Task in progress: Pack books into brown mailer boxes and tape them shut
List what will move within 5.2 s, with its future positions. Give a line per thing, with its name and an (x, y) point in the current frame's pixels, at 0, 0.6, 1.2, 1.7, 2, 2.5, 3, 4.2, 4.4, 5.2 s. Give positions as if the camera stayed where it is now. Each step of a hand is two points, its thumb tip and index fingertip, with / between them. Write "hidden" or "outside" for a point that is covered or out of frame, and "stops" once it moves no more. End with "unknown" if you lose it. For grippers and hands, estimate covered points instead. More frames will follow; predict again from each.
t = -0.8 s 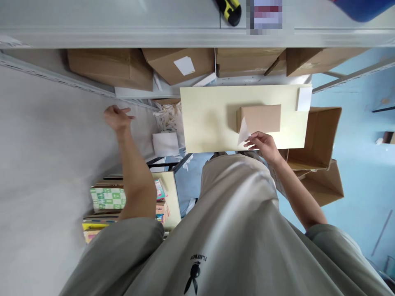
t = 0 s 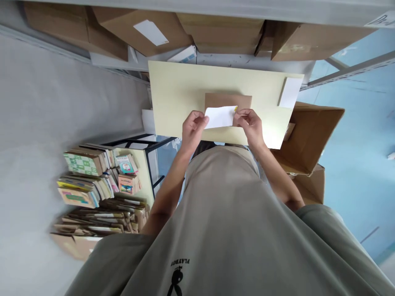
white shipping label: (220, 117) (224, 117) (223, 111) stops
left hand: (209, 114)/(206, 119) (214, 110)/(208, 116) (212, 106)/(210, 110) (214, 106)/(210, 110) (214, 106)/(210, 110) (215, 106)/(211, 111) (214, 106)/(211, 111) (213, 110)/(208, 111) (212, 113)/(208, 111) (213, 115)/(208, 112)
right hand: (234, 114)/(236, 116) (238, 117)/(240, 121) (237, 110)/(236, 114) (239, 112)/(237, 114) (239, 110)/(238, 112) (230, 117)/(228, 111) (222, 116)/(220, 108) (218, 115)/(213, 105) (218, 125)/(212, 111) (223, 123)/(219, 112)

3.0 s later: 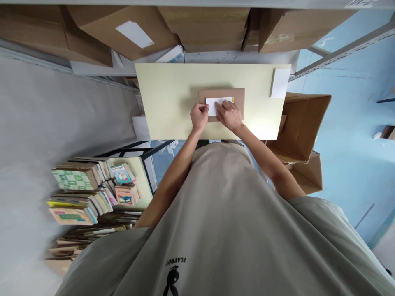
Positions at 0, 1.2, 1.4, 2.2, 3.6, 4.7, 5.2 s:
white shipping label: (219, 105) (220, 105) (219, 105) (220, 105) hidden (307, 140) (308, 114)
brown mailer box: (222, 103) (222, 103) (222, 103) (222, 103) (215, 122) (306, 147) (307, 122)
left hand: (208, 103)/(206, 108) (207, 107)/(203, 108) (206, 110)/(202, 108) (208, 112)/(203, 109) (202, 121)/(193, 128) (294, 144)/(292, 142) (293, 124)/(293, 122)
right hand: (218, 112)/(214, 104) (213, 111)/(207, 102) (214, 121)/(206, 108) (219, 118)/(214, 108) (228, 121)/(231, 126) (314, 158)/(302, 158) unknown

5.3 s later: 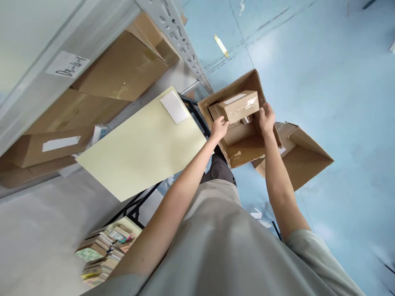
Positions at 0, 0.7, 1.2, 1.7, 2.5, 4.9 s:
left hand: (227, 123)/(228, 118) (146, 188)/(149, 180) (88, 271)/(90, 267) (99, 283)/(106, 277) (111, 279)/(117, 275) unknown
right hand: (259, 105)/(259, 103) (171, 145)/(178, 135) (68, 264)/(80, 244) (82, 275)/(96, 254) (90, 262)/(101, 248) (106, 256)/(111, 244)

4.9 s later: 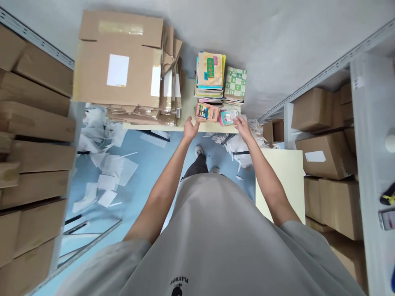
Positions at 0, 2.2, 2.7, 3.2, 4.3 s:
stack of books with tan top cover: (210, 71) (207, 71) (205, 72) (233, 68) (228, 69)
white book with fruit cover: hidden hidden hidden (202, 71) (204, 84)

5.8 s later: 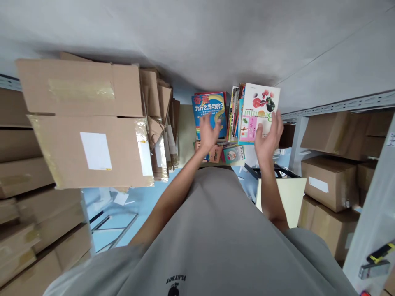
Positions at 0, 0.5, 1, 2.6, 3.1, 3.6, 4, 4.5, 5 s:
blue book with rainbow cover: (209, 114) (218, 107) (216, 110) (210, 112) (215, 112) (216, 114) (203, 112) stops
red paperback book: hidden (199, 103) (199, 103) (191, 103) (191, 108) (187, 98) (234, 143) (288, 209) (302, 237)
left hand: (218, 119)/(213, 111) (209, 121)/(204, 111) (204, 123)/(202, 115) (197, 112)/(194, 115) (198, 112)/(196, 115) (184, 109)/(183, 109) (204, 137)/(208, 135) (275, 200)/(271, 192) (301, 236)/(293, 226)
right hand: (258, 125)/(266, 111) (211, 118)/(223, 111) (206, 115)/(218, 112) (208, 118)/(221, 115) (195, 123)/(206, 113) (196, 118)/(195, 116) (245, 173)/(243, 160) (293, 239)/(286, 222) (307, 256)/(298, 240)

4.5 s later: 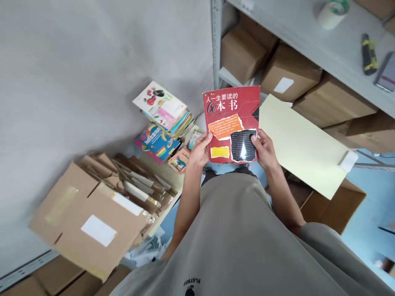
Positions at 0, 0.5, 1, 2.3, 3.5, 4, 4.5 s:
red paperback book: (232, 125) (301, 128) (337, 123) (333, 130) (330, 129) (343, 133) (332, 130)
left hand: (213, 131)/(216, 130) (294, 128)/(285, 130) (336, 141)/(327, 132) (320, 129)/(305, 118) (327, 131)/(312, 126) (335, 125)/(328, 126) (322, 126)/(310, 117)
right hand: (251, 136)/(247, 134) (322, 135)/(307, 134) (328, 133)/(319, 128) (347, 131)/(332, 130) (356, 133)/(332, 130) (356, 141)/(354, 134) (365, 129)/(349, 120)

